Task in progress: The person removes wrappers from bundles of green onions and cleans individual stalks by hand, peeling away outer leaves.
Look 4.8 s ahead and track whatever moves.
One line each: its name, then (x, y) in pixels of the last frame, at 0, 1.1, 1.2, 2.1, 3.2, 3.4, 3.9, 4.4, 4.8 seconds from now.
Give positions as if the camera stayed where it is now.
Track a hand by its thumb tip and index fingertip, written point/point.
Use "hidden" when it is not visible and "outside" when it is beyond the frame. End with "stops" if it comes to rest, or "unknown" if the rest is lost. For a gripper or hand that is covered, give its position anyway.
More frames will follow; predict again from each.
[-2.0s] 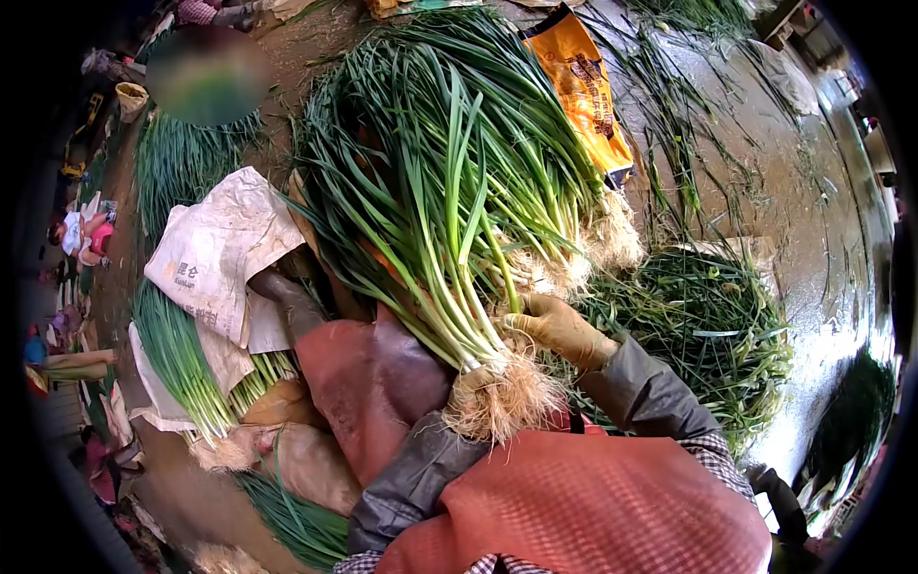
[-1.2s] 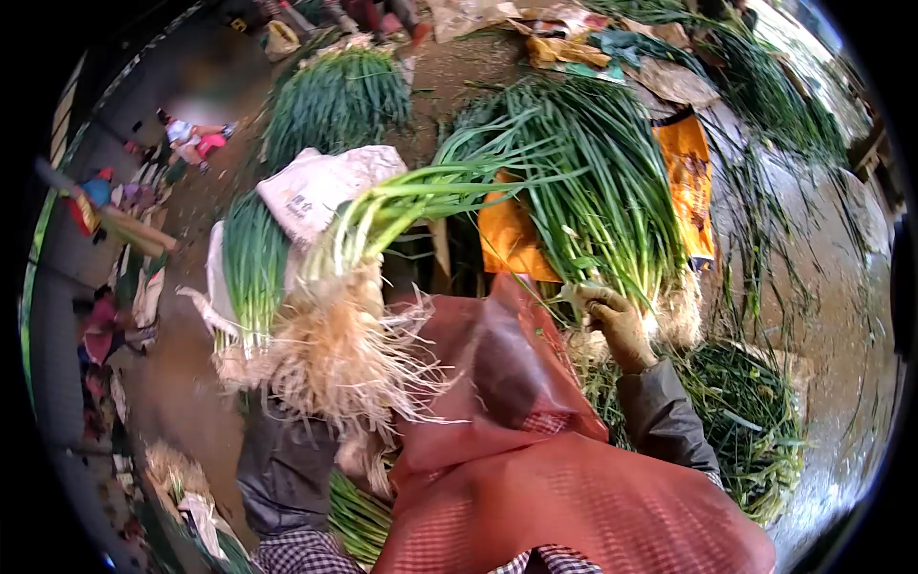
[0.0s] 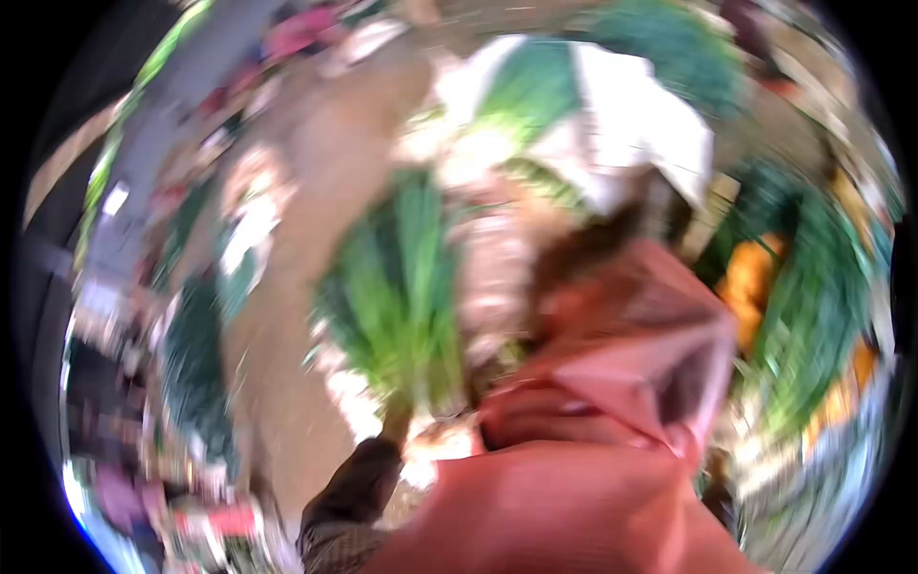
left hand: (403, 405)/(389, 389) (768, 394)/(777, 382) (762, 416)/(772, 408) (730, 452)/(735, 438) (740, 421)/(746, 432) (740, 424)/(745, 436) (733, 449)/(737, 440) (729, 448)/(733, 438) (725, 454)/(737, 444)
right hand: (718, 439)/(720, 440) (751, 463)/(750, 472) (771, 417)/(770, 426) (771, 407)/(763, 410) (765, 452)/(766, 442) (740, 443)/(735, 429) (769, 387)/(776, 376) (748, 515)/(753, 512) (745, 440)/(747, 428)

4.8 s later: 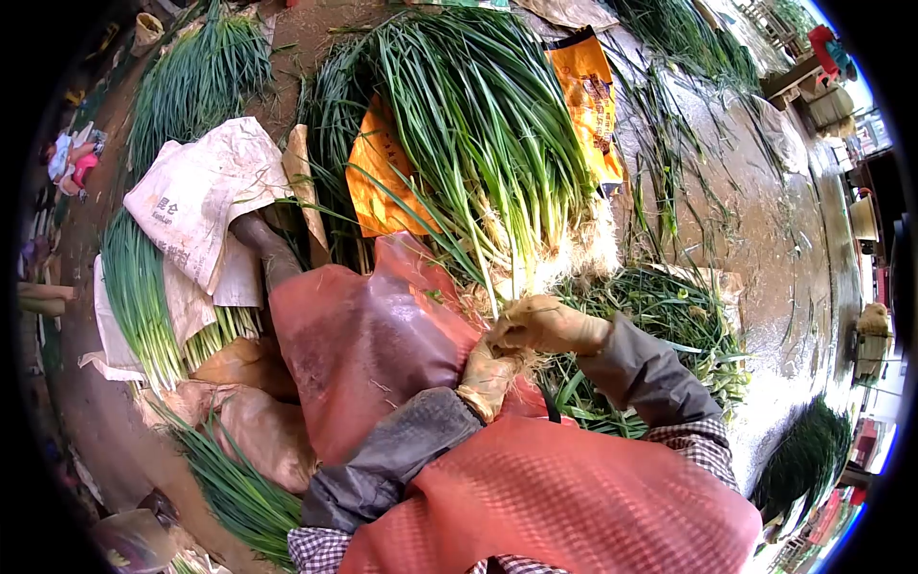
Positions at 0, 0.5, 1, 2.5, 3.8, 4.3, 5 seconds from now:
bunch of green onions: (483, 258) (491, 265) (468, 229) (389, 233) (426, 263) (426, 266) (445, 272)
left hand: (521, 354)/(521, 330) (524, 358)/(532, 333) (514, 327)/(539, 316) (479, 319)/(483, 307) (498, 345)/(520, 336) (503, 335)/(521, 330) (531, 361)/(535, 350)
right hand: (513, 341)/(502, 328) (526, 356)/(523, 350) (532, 247)/(543, 242) (517, 211)/(518, 222) (506, 295)/(500, 291) (655, 320)/(653, 320) (549, 338)/(548, 338)

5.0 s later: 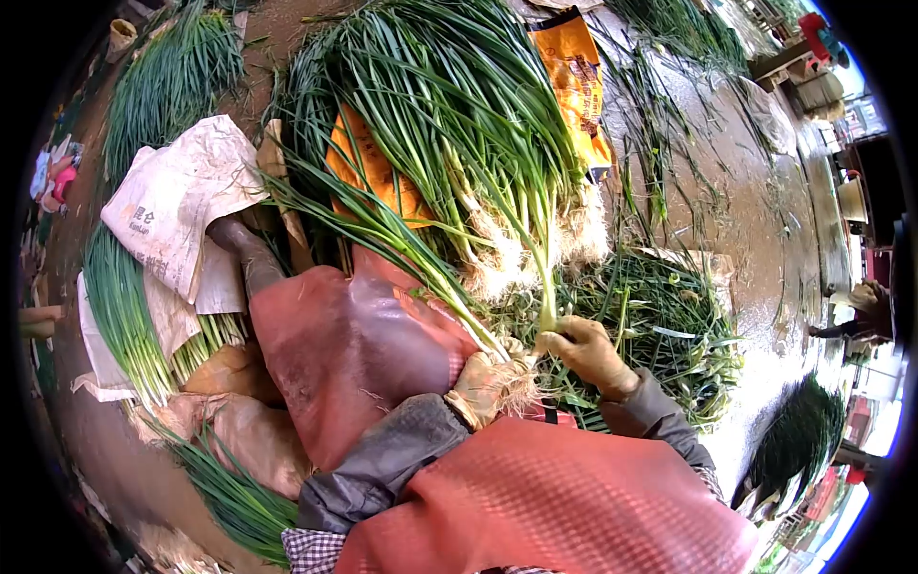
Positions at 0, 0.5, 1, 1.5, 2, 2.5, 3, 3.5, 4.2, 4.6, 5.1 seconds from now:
bunch of green onions: (430, 273) (432, 278) (395, 259) (343, 217) (382, 234) (389, 244) (390, 260) (402, 266) (412, 265) (426, 265) (431, 259)
handful of untrimmed green onions: hidden hidden (421, 156) (523, 108) (496, 127) (468, 133) stops
left hand: (525, 363)/(529, 350) (523, 372)/(530, 357) (449, 336)/(476, 323) (440, 288)/(452, 264) (472, 302)/(493, 294) (484, 309)/(494, 295) (487, 322)/(497, 316) (484, 323)/(492, 309) (489, 324)/(491, 308) (486, 317)/(490, 307) (486, 317)/(490, 306)
right hand: (544, 338)/(542, 338) (541, 388)/(538, 384) (547, 311)/(571, 277) (593, 196)/(584, 192) (536, 249)/(545, 250) (514, 235)/(510, 242) (508, 275)/(504, 282) (609, 365)/(613, 357) (508, 227)/(520, 226) (502, 253)/(499, 253) (542, 289)/(532, 294)

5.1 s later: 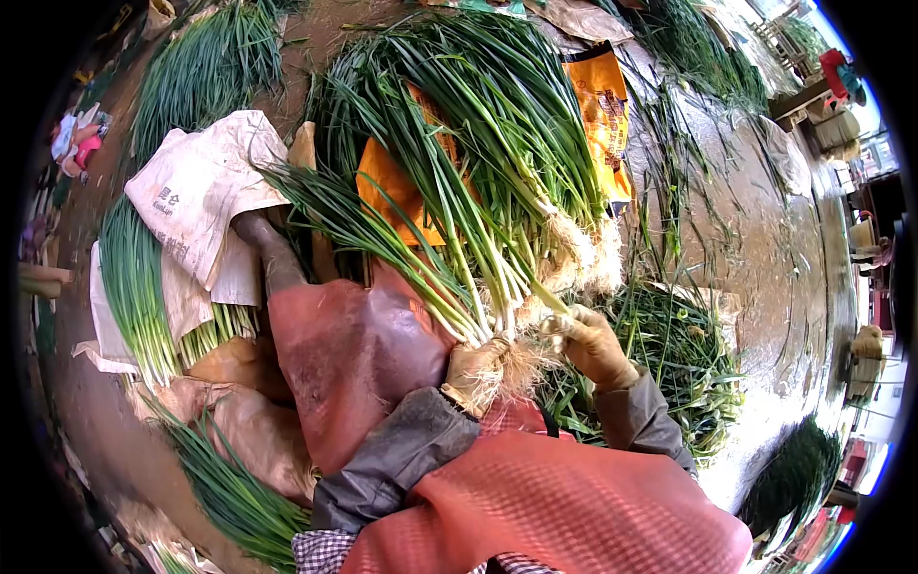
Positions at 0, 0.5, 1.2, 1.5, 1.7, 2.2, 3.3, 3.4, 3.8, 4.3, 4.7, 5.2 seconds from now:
bunch of green onions: (456, 276) (456, 279) (442, 281) (433, 276) (439, 282) (439, 280) (403, 279) (453, 282) (432, 270) (412, 268) (429, 282) (432, 279)
left hand: (503, 335)/(507, 325) (513, 341)/(513, 327) (494, 351)/(502, 338) (489, 353)/(499, 338) (492, 351)/(502, 338) (494, 353)/(499, 334) (497, 350)/(513, 345) (503, 356)/(519, 354) (473, 351)/(477, 311) (455, 352)/(453, 322) (482, 364)/(485, 332) (461, 362)/(467, 328)
right hand: (559, 313)/(549, 317) (499, 307)/(497, 309) (550, 316)/(537, 315) (474, 277)/(468, 280) (535, 329)/(525, 333) (521, 284)/(528, 279) (538, 354)/(533, 355) (524, 366)/(520, 361) (589, 370)/(589, 368) (484, 283)/(486, 293) (460, 274)/(459, 282) (611, 418)/(614, 414)

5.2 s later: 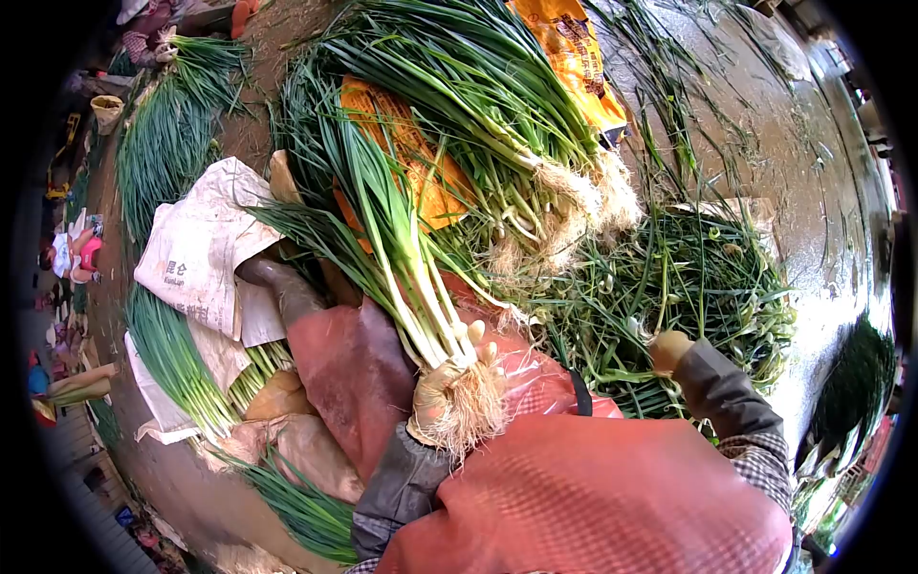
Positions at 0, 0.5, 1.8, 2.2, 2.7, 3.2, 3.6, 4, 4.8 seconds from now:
bunch of green onions: (409, 287) (407, 285) hidden (366, 565) hidden hidden hidden hidden hidden
bunch of green onions: hidden hidden hidden hidden hidden (461, 107) (435, 176) (447, 225) (446, 241)
left hand: (459, 365)/(461, 325) (483, 354)/(482, 319) unknown
right hand: (656, 368)/(658, 362) (472, 289)/(473, 295) (461, 285)/(467, 274) (516, 279)/(523, 276) (608, 285)/(609, 284) (522, 153)/(524, 146) (489, 212)/(486, 221) (574, 248)/(560, 254) (532, 274)/(525, 264)

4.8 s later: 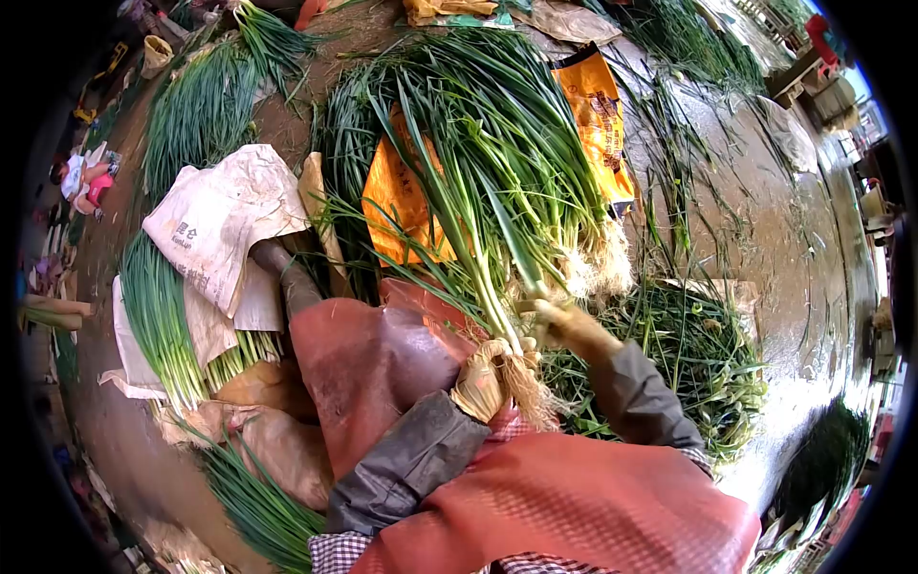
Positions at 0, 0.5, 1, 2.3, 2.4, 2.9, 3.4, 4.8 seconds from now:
bunch of green onions: (470, 265) (432, 264) (410, 283) (431, 289) (429, 290) (472, 293) (465, 300) (460, 303)
left hand: (505, 343)/(524, 336) (478, 354)/(497, 319) (472, 348)/(483, 324) (495, 354)/(498, 336) (497, 355)/(498, 336) (528, 355)/(529, 343) (525, 368)/(531, 355) (526, 362)/(523, 346)
right hand: (537, 308)/(530, 301) (646, 423)/(650, 414) (504, 287)/(511, 269) (520, 316)/(528, 308) (504, 302)/(511, 298) (539, 339)/(540, 336) (522, 351)/(533, 345) (536, 306)/(532, 316)

